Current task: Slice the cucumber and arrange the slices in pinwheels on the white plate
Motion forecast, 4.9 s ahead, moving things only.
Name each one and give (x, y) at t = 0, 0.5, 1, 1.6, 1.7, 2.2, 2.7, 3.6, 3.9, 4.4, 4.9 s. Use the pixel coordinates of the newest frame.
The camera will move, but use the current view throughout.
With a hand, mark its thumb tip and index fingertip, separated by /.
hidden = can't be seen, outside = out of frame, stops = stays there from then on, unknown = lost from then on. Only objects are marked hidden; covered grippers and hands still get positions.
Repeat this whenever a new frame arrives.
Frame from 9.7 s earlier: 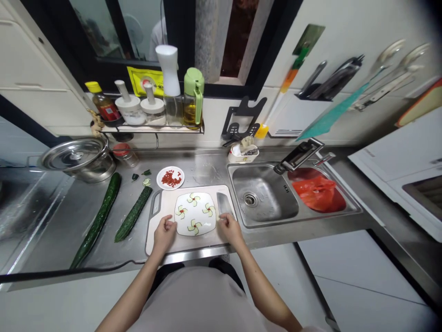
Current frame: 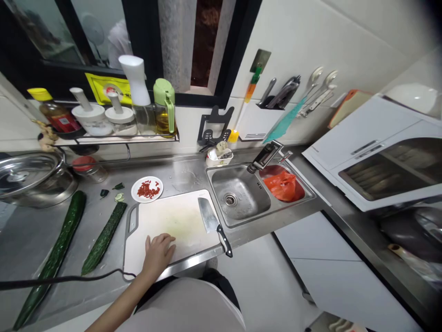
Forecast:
empty white square plate: hidden hidden hidden (228, 208) (221, 206) (192, 195) (183, 182) stops
left hand: (173, 244)/(175, 240) (173, 242)/(175, 238) (197, 234)/(198, 232) (217, 226)/(212, 215) (211, 224)/(205, 212) (183, 208)/(180, 202) (170, 194)/(170, 189) (171, 192)/(170, 188) (171, 191)/(169, 187) (172, 190)/(169, 187) (168, 192)/(164, 186)

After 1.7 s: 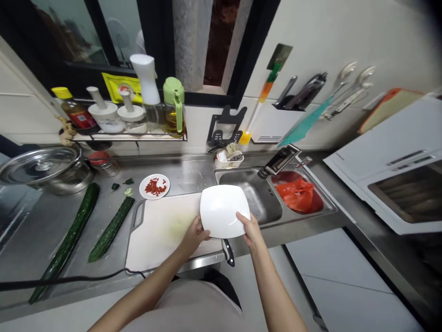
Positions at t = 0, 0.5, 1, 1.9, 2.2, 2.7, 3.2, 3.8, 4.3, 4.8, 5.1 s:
empty white square plate: (224, 211) (197, 197) (189, 182) stops
shorter cucumber with a cut end: (113, 229) (113, 229) (113, 229) (113, 229) (113, 229) (113, 229) (113, 229) (112, 227) (112, 225) (135, 225) (145, 234)
black-handled cleaver: (226, 245) (226, 245) (226, 245) (226, 245) (226, 245) (226, 245) (226, 245) (215, 227) stops
left hand: (213, 230)/(208, 216) (186, 209)/(184, 202) (176, 193)/(176, 188) (177, 191)/(176, 187) (177, 190)/(175, 186) (177, 190)/(175, 186) (173, 191)/(170, 184) (128, 211)/(121, 204) (124, 215)/(120, 203) (148, 223)/(148, 206) (156, 233)/(160, 216)
right hand: (236, 212)/(237, 208) (210, 201)/(211, 196) (201, 186)/(203, 185) (200, 185)/(203, 183) (201, 185)/(205, 183) (200, 184)/(205, 181) (205, 183)/(210, 183) (218, 227)/(222, 222) (218, 231)/(221, 224) (217, 231)/(221, 227) (218, 231)/(223, 228)

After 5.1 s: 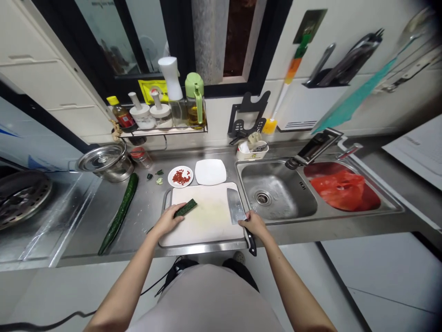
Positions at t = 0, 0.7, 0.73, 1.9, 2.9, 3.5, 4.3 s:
black-handled cleaver: (239, 214) (230, 207) (230, 207) (203, 207) (197, 203) (206, 213) (197, 203)
left hand: (183, 216)/(186, 203) (188, 212)/(188, 205) (189, 211)/(189, 204) (191, 213)/(195, 204) stops
right hand: (240, 221)/(246, 219) (236, 214)/(236, 213) (236, 214)/(235, 213) (209, 214)/(208, 213) (206, 212)/(203, 210) (213, 220)/(210, 218) (205, 211)/(201, 209)

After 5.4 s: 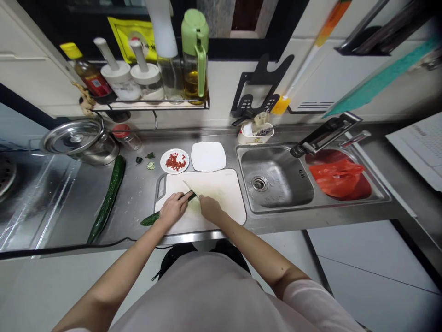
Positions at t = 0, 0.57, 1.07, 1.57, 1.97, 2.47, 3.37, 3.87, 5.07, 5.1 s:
black-handled cleaver: (195, 194) (193, 192) (203, 203) (197, 195) (206, 192) (213, 198) (211, 204) (217, 202) stops
thin round cucumber slice: hidden hidden hidden hidden (202, 185) (201, 191) (184, 185) (175, 183) stops
left hand: (186, 201)/(192, 192) (186, 201)/(192, 192) (186, 201)/(192, 192) (187, 201)/(192, 191) (185, 198)/(186, 187) (189, 189)/(190, 182) (186, 188)/(184, 174) (175, 187)/(175, 171) (174, 182)/(179, 174) (174, 182)/(179, 174)
right hand: (204, 204)/(200, 201) (201, 202)/(198, 198) (213, 213)/(208, 210) (206, 205)/(203, 202) (218, 201)/(213, 198) (221, 202)/(215, 194) (223, 207)/(216, 200) (227, 207)/(223, 201) stops

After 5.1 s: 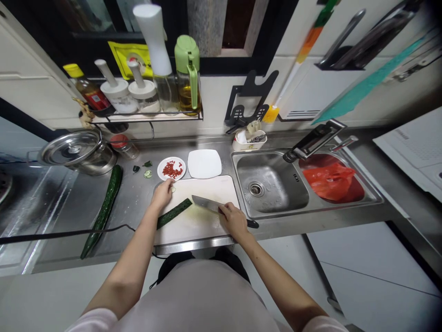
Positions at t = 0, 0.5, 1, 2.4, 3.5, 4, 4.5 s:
black-handled cleaver: (213, 206) (213, 204) (211, 205) (195, 203) (196, 206) (195, 207) (197, 210)
left hand: (170, 189)/(175, 182) (169, 189)/(169, 184) (168, 188)/(169, 186) (186, 206)/(190, 200) stops
right hand: (222, 212)/(219, 208) (223, 211)/(220, 208) (220, 211)/(217, 208) (203, 214)/(200, 211) (206, 217)/(201, 214) stops

